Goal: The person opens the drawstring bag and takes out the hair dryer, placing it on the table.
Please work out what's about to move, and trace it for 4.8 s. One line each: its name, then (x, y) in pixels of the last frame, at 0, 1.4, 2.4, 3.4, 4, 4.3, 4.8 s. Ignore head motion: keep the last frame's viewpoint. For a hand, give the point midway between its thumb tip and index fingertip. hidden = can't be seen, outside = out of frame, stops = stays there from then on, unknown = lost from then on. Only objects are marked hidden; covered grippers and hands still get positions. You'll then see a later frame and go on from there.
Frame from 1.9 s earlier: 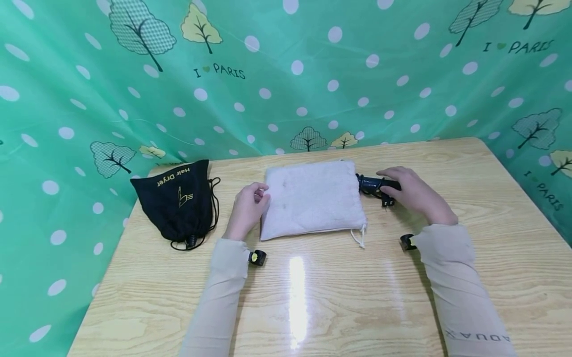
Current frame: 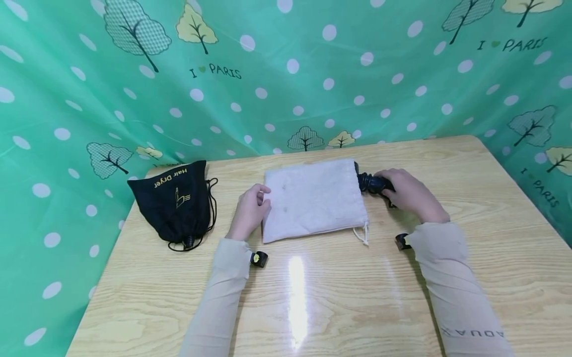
dark teal hair dryer: (368, 182) (377, 181) (385, 179) (390, 172) (397, 167) (398, 166) (403, 163)
left hand: (266, 195) (266, 191) (287, 210) (291, 214) (291, 212) (295, 211) (301, 216)
right hand: (378, 183) (398, 180) (408, 176) (421, 179) (429, 178) (431, 182) (433, 180)

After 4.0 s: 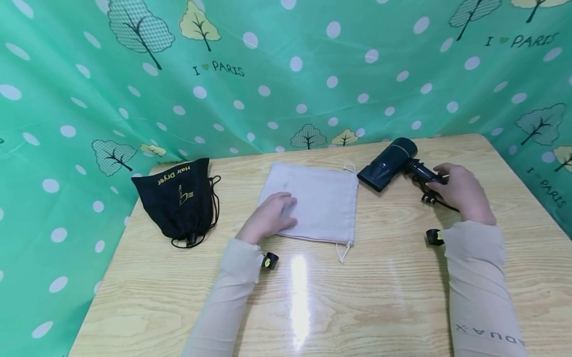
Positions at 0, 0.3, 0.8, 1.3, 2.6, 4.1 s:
light gray drawstring bag: (308, 203) (309, 203) (317, 205) (319, 205) (328, 207) (339, 190)
dark teal hair dryer: (401, 166) (402, 165) (407, 162) (408, 162) (413, 160) (419, 159)
left hand: (293, 210) (297, 209) (303, 214) (311, 220) (325, 223) (325, 218)

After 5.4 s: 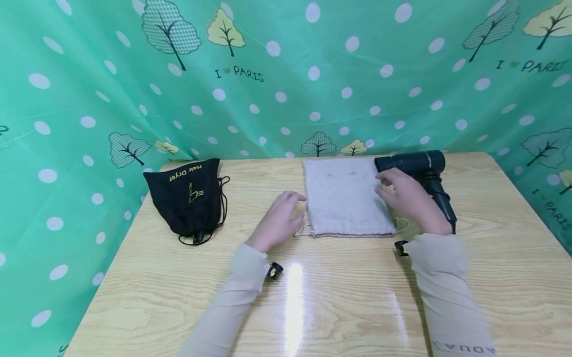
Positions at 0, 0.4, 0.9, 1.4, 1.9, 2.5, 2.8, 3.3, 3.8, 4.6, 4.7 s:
black drawstring bag with gold lettering: (188, 196) (188, 196) (188, 196) (188, 196) (188, 196) (183, 191) (186, 192) (187, 191) (193, 191) (207, 190) (208, 190)
left hand: (302, 206) (282, 201) (262, 193) (234, 189) (207, 189) (190, 190) (187, 193) (189, 194) (194, 194) (208, 193) (211, 193)
right hand: (376, 184) (348, 185) (314, 186) (275, 195) (247, 204) (224, 214) (209, 215) (202, 216) (206, 215) (220, 214) (222, 214)

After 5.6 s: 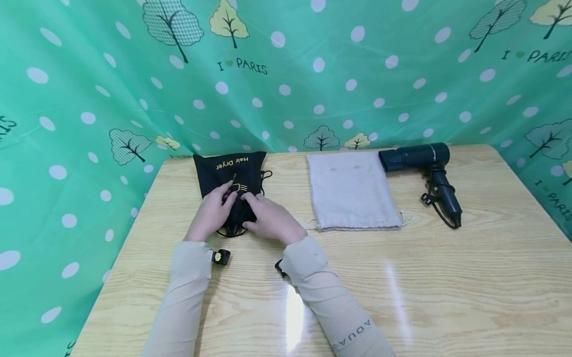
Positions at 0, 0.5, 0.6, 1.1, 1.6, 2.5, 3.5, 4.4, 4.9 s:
left hand: (230, 186) (225, 195) (225, 196) (227, 210) (225, 212) stops

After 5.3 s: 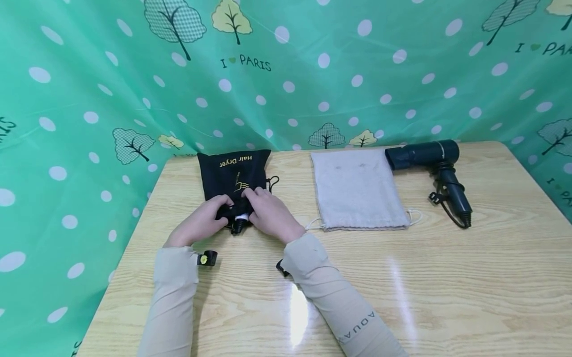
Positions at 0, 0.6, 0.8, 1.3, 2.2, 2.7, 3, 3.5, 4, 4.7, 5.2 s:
left hand: (225, 214) (222, 214) (224, 214) (222, 212) (212, 216) (222, 219) (230, 215) (219, 216) (213, 214) (209, 215) (204, 214)

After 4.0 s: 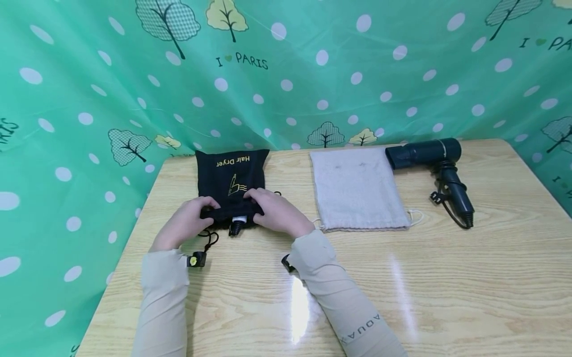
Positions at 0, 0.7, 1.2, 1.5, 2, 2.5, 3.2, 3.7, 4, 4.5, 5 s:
black drawstring bag with gold lettering: (231, 186) (231, 187) (230, 187) (230, 188) (230, 188) (230, 190) (229, 188) (222, 192) stops
left hand: (210, 215) (206, 216) (202, 215) (200, 217) (207, 219) (212, 210) (222, 220) (223, 219) (204, 201) (196, 190) (189, 191)

